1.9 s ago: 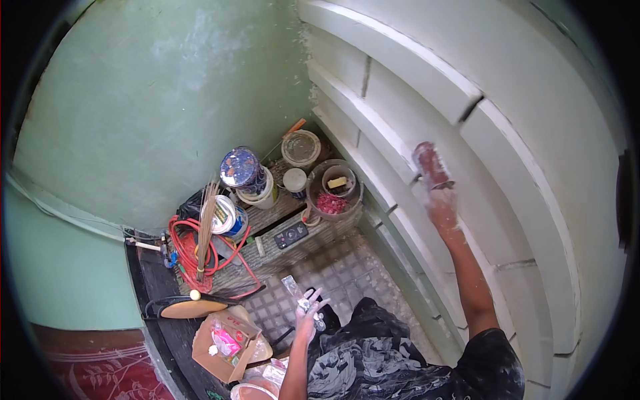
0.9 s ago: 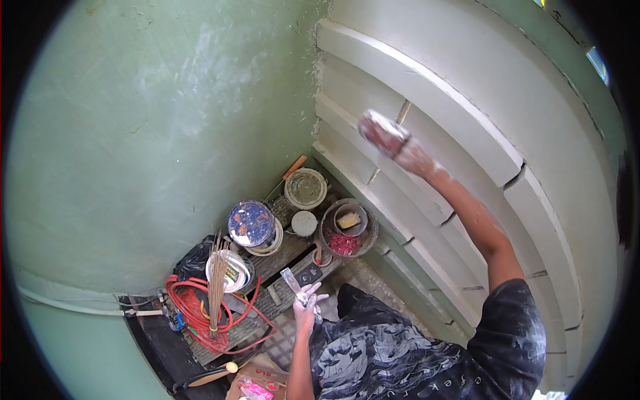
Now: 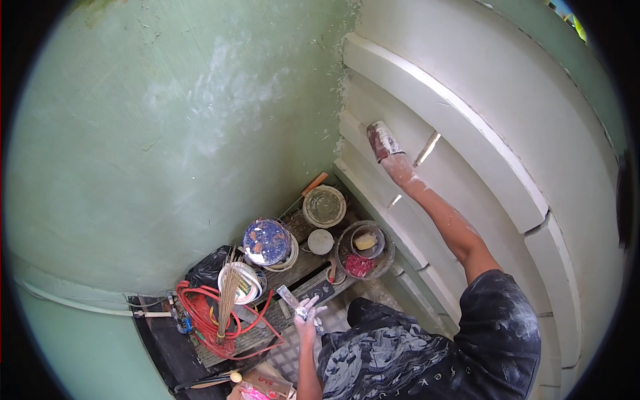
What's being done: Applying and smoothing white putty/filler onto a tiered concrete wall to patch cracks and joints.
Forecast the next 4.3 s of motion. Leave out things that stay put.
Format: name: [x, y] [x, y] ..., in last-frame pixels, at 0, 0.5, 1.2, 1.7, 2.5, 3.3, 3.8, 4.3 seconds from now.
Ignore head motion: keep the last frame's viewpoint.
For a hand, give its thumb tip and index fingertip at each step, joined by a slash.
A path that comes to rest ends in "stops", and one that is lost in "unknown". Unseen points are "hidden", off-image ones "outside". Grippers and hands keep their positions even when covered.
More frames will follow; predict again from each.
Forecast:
folded red-brown sandpaper: [384, 142] [365, 113] [347, 112] [348, 92] [380, 126] [395, 151] [382, 138] [362, 109]
metal putty knife: [295, 303] [289, 306] [289, 304] [286, 310] [284, 318] [274, 319] stops
left hand: [312, 309]/[306, 300] [307, 309]/[299, 300] [308, 307]/[300, 298] [305, 311]/[295, 303] [303, 320]/[294, 311] [294, 322]/[285, 313] stops
right hand: [387, 161]/[386, 160] [371, 129]/[364, 126] [357, 127]/[354, 125] [351, 118]/[349, 118] [383, 145]/[382, 145] [399, 172]/[396, 172] [386, 155]/[383, 156] [364, 137]/[362, 135]

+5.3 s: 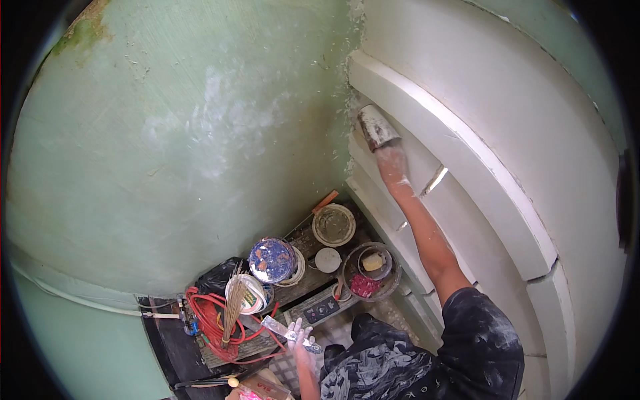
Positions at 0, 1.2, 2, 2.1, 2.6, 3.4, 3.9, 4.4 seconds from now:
folded red-brown sandpaper: [378, 129] [425, 166] [402, 173] [417, 152] [405, 139] [355, 139] [355, 269] [390, 352]
metal putty knife: [285, 331] [274, 337] [274, 340] [274, 340] [270, 344] [270, 352] [265, 325] [363, 355]
left hand: [301, 332]/[290, 323] [290, 338]/[281, 327] unknown
right hand: [380, 159]/[379, 158] [423, 203]/[419, 204] [407, 194]/[405, 194] [411, 188]/[410, 190] [401, 170]/[401, 174] [361, 152]/[362, 149] [365, 266]/[358, 254] [422, 339]/[398, 341]

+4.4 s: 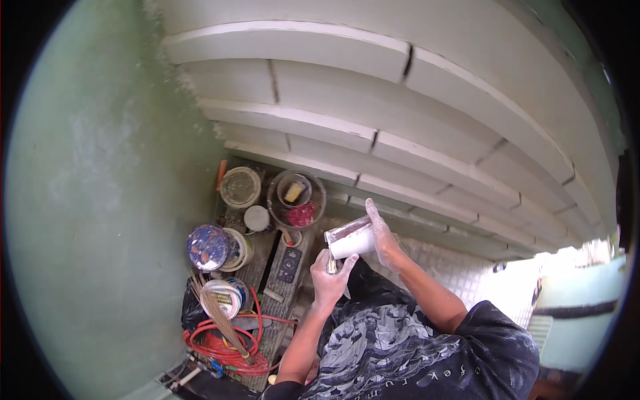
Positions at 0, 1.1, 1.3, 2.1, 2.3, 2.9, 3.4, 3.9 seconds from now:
folded red-brown sandpaper: [351, 238] [423, 232] [437, 242] [485, 293] [490, 292] [538, 221] [557, 237] [562, 245]
metal putty knife: [331, 260] [396, 252] [413, 259] [468, 298] [481, 301] [502, 291] [525, 267] [519, 269]
left hand: [351, 255]/[342, 251] [419, 245]/[414, 248] [435, 258]/[428, 256] [478, 299]/[472, 295] [487, 301]/[482, 296] [507, 290]/[503, 287] [530, 264]/[523, 261] [524, 270]/[516, 264]
right hand: [366, 205]/[350, 226] [433, 241]/[418, 234] [445, 250]/[433, 243] [490, 301]/[489, 295] [494, 300]/[490, 294] [539, 238]/[537, 234] [554, 251]/[557, 244] [559, 254]/[560, 250]

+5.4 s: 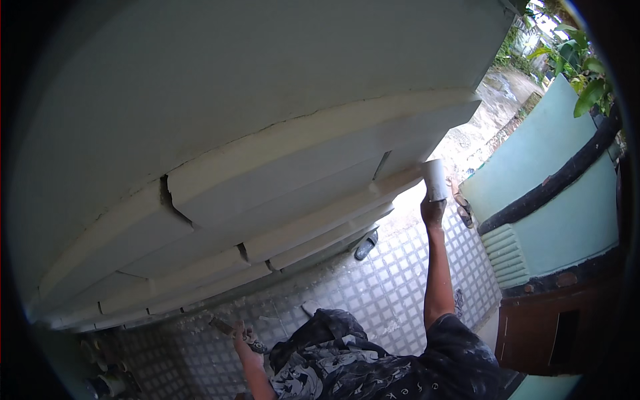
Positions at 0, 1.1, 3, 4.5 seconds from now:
folded red-brown sandpaper: [434, 181] [288, 301] [185, 318] [246, 283]
metal putty knife: [232, 331] [230, 342] [190, 384] [215, 352]
left hand: [240, 327]/[235, 322] [241, 336]/[234, 333] [191, 367]/[192, 374] [223, 343]/[219, 343]
right hand: [431, 187]/[432, 180] [290, 302]/[281, 295] [189, 321]/[183, 313] [250, 292]/[246, 279]

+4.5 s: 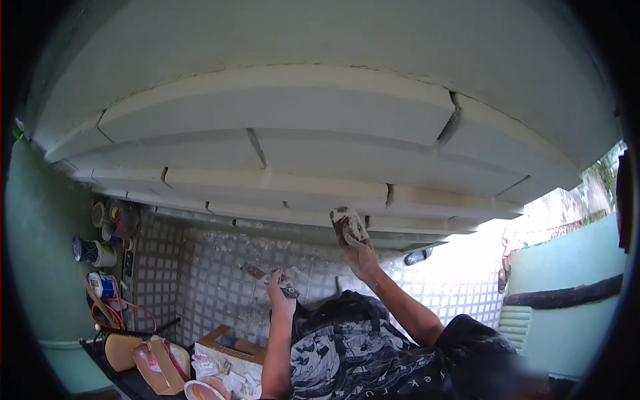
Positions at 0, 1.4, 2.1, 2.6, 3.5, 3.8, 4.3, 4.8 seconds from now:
folded red-brown sandpaper: [348, 226] [357, 220] [354, 232] [350, 239] [306, 255] [289, 261] [283, 262] [272, 265]
metal putty knife: [264, 277] [267, 286] [264, 285] [265, 283] [255, 284] [248, 286] [256, 285] [250, 289]
left hand: [279, 271]/[274, 269] [282, 281]/[278, 278] [280, 280]/[275, 278] [280, 276]/[276, 274] [271, 278]/[269, 274] [276, 287]/[265, 277] [277, 286]/[267, 281] [269, 284]/[262, 281]
right hand: [349, 236]/[349, 223] [360, 221]/[360, 207] [355, 241]/[354, 229] [354, 255]/[347, 238] [304, 275]/[303, 260] [291, 281]/[288, 264] [286, 281]/[287, 260] [280, 279]/[283, 236]

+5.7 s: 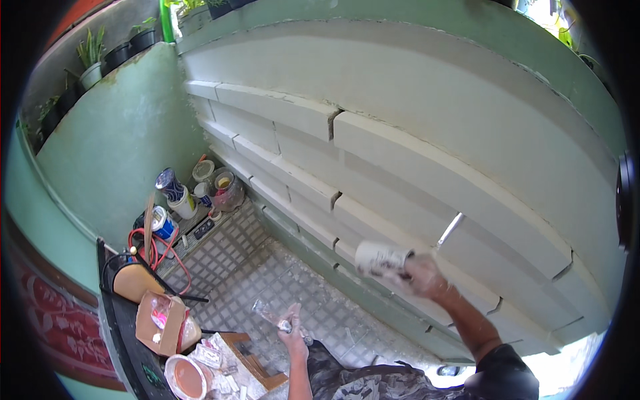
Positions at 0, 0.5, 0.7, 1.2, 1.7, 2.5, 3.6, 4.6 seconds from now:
folded red-brown sandpaper: [383, 261] [356, 112] [350, 118] [540, 292] [523, 309] [455, 265] [525, 338] hidden
metal putty knife: [274, 319] [254, 288] [263, 280] [265, 274] [271, 260] [272, 259] [285, 245] [378, 285]
left hand: [296, 317]/[292, 314] [268, 290]/[268, 288] [278, 283]/[279, 281] [263, 266]/[268, 272] [270, 252]/[275, 257] [278, 257]/[282, 260] [290, 249]/[294, 247] [388, 290]/[387, 285]
right hand: [388, 278]/[397, 274] [342, 147]/[340, 137] [332, 150]/[329, 147] [514, 280]/[523, 291] [508, 303]/[513, 304] [468, 270]/[472, 265] [517, 324]/[522, 325] unknown

